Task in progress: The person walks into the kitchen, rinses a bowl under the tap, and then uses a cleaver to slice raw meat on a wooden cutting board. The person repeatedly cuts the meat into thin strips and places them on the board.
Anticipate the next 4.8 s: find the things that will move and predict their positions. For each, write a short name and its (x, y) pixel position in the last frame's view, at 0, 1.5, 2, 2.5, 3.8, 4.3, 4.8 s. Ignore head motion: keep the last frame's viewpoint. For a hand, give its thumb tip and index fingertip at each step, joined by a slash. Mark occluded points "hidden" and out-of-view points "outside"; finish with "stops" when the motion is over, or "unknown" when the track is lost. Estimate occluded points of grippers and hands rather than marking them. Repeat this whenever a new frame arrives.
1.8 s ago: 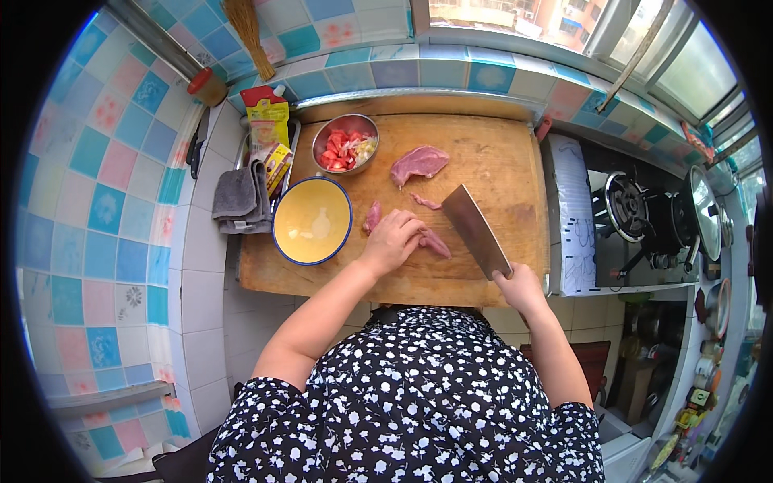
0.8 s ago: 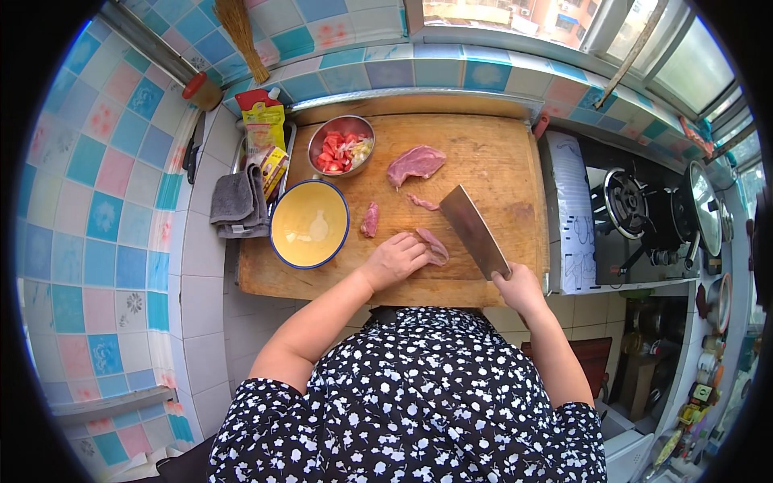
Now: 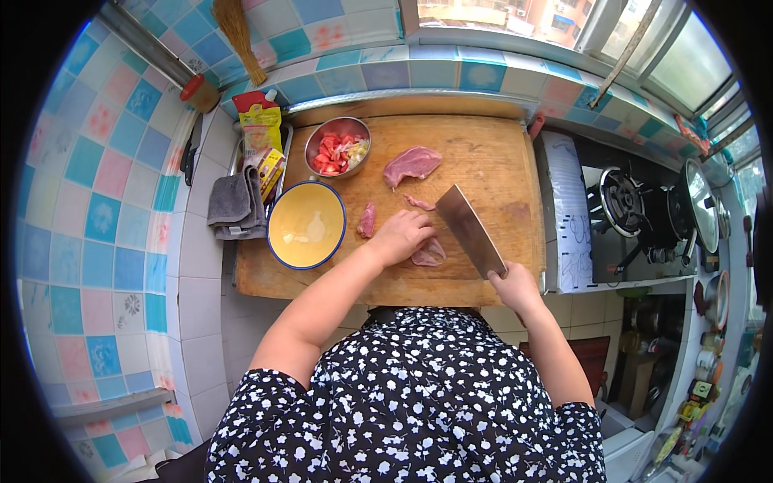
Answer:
steel cleaver: (471, 232) (434, 251) (434, 248) (407, 228) (446, 245) (436, 248) (433, 248)
left hand: (426, 242)/(431, 234) (416, 269)/(422, 259) stops
right hand: (490, 274)/(494, 274) (469, 286)/(478, 288) (468, 283)/(476, 285) (443, 264)/(448, 264) (473, 283)/(479, 281) (468, 287)/(475, 290) (462, 285)/(469, 285)

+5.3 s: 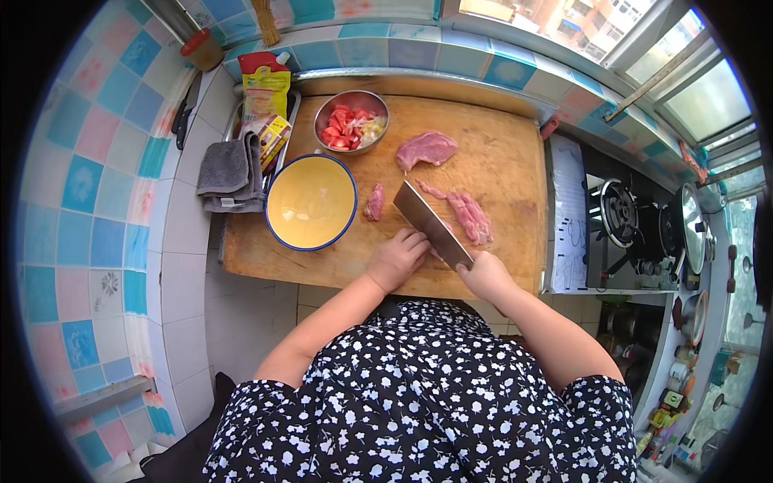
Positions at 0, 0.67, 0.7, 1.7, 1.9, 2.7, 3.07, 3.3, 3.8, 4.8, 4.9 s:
steel cleaver: (431, 225) (456, 245) (454, 244) (468, 217) (469, 218) (473, 220) (473, 221) (472, 220) (438, 218) (447, 225) (444, 218)
small chunk of raw meat: (374, 202) (374, 202) (374, 202) (379, 194) (376, 199) (427, 224) (432, 227) (434, 225) (432, 227) (431, 221) (434, 220)
left hand: (423, 255)/(426, 246) (425, 254)/(429, 245) (425, 254)/(429, 245) (395, 222)/(394, 203) (384, 220)/(375, 191) (409, 233)/(422, 226) (424, 229)/(431, 221) (425, 229)/(433, 216) (422, 234)/(430, 222) stops
right hand: (463, 272)/(464, 263) (477, 289)/(481, 289) (476, 287)/(480, 287) (483, 267)/(483, 267) unknown

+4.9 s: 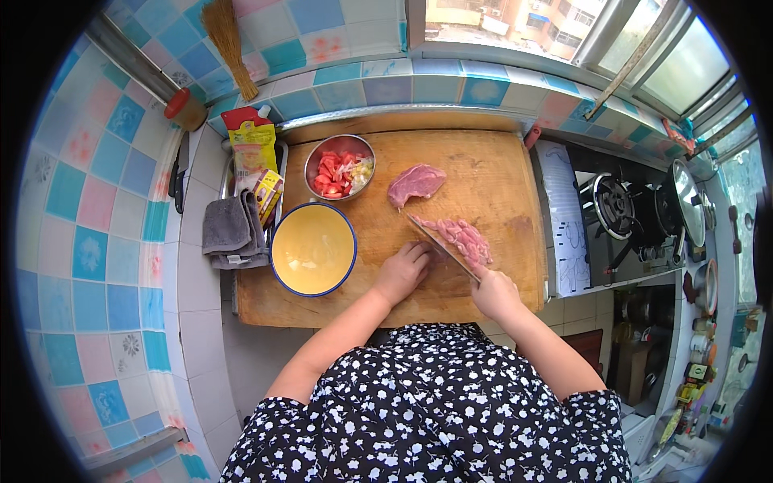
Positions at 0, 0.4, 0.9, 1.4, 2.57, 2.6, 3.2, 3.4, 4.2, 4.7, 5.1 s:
steel cleaver: (442, 246) (452, 235) (432, 249) (405, 230) (434, 247) (434, 248) (403, 236) (443, 254) (427, 244) (398, 225) (451, 253)
right hand: (471, 279)/(475, 277) (477, 274)/(480, 270) (468, 280)/(475, 280) (449, 262)/(451, 260) (470, 280)/(475, 279) (470, 280)/(475, 280) (442, 267)/(449, 265) (470, 284)/(476, 282) (460, 280)/(464, 278) (434, 262)/(439, 257) (474, 293)/(478, 291)

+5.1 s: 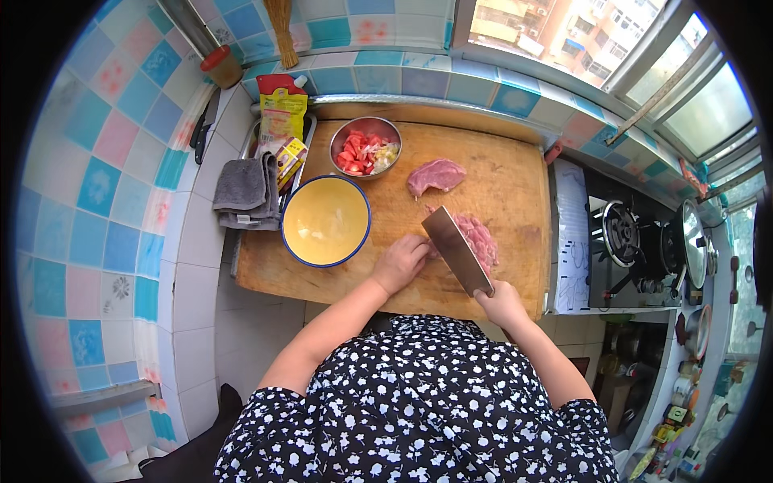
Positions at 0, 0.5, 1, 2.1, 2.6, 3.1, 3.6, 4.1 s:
steel cleaver: (458, 250) (514, 234) (521, 245) (513, 237) (499, 237) (500, 238) (507, 237) (473, 230)
pile of raw meat strips: (477, 239) (472, 240) (480, 251) (431, 248) (437, 249) (436, 248) (452, 236) (450, 228)
left hand: (425, 258)/(428, 250) (435, 245)/(447, 237) (457, 254)/(484, 232) (468, 270)/(471, 262) (436, 227)/(444, 219) (438, 236)/(439, 220) (457, 240)/(454, 221) (449, 241)/(446, 219)
right hand: (475, 293)/(479, 292) (513, 281)/(510, 287) (516, 292)/(513, 295) (513, 284)/(512, 289) (502, 282)/(501, 287) (502, 284)/(502, 287) (508, 283)/(508, 288) (494, 271)/(498, 272)

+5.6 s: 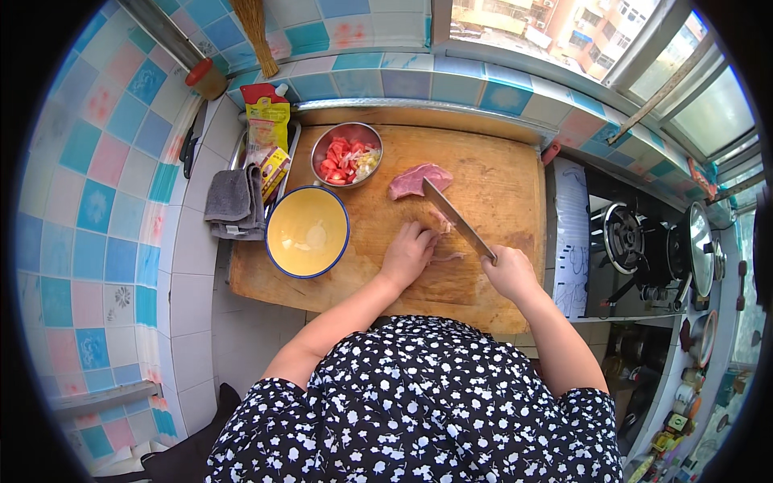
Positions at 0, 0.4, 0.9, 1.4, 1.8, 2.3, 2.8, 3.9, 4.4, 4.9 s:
steel cleaver: (457, 219) (457, 235) (453, 243) (432, 221) (442, 224) (445, 238) (431, 230) (446, 224) (438, 243) (437, 239)
left hand: (435, 246)/(436, 235) (440, 256)/(440, 244) (442, 257)/(443, 250) (440, 252)/(440, 246) (439, 258)/(441, 249) (433, 255)/(432, 248) (437, 257)/(435, 251) (428, 260)/(425, 248) (430, 261)/(429, 254) (424, 254)/(424, 247)
right hand: (484, 259)/(488, 261) (483, 276)/(490, 280) (479, 283)/(486, 287) (464, 264)/(467, 265) (468, 264)/(473, 262) (472, 280)/(478, 285) (458, 267)/(464, 266) (469, 268)/(475, 271) (462, 285)/(466, 283) (461, 279)/(465, 274)

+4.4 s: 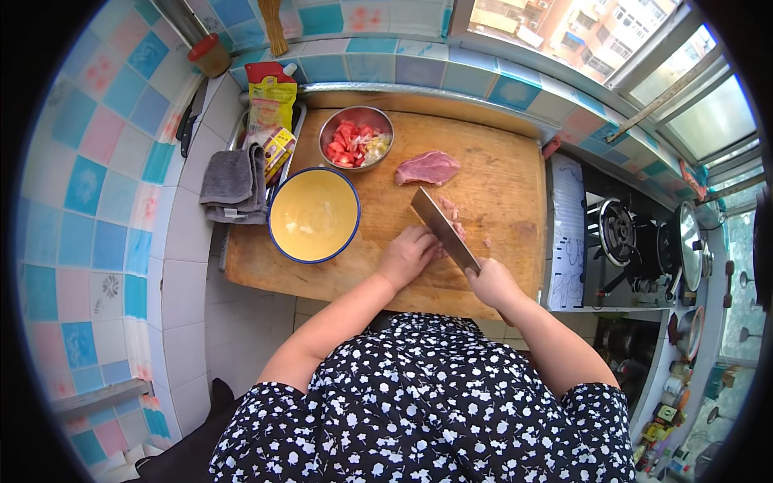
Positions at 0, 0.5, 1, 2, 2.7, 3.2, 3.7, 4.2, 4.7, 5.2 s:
steel cleaver: (443, 229) (442, 225) (436, 214) (426, 202) (443, 226) (431, 232) (416, 219) (428, 228) (415, 216) (414, 214)
pile of raw meat strips: (447, 240) (441, 238) (443, 233) (445, 233) (431, 243) (449, 234) stops
right hand: (468, 271)/(470, 269) (466, 265)/(468, 261) (457, 257)/(464, 258) (452, 248)/(454, 242) (463, 270)/(468, 274) (459, 271)/(465, 271) (445, 259)/(449, 257) (456, 265)/(459, 262) (445, 257)/(449, 252) (444, 258)/(448, 250)

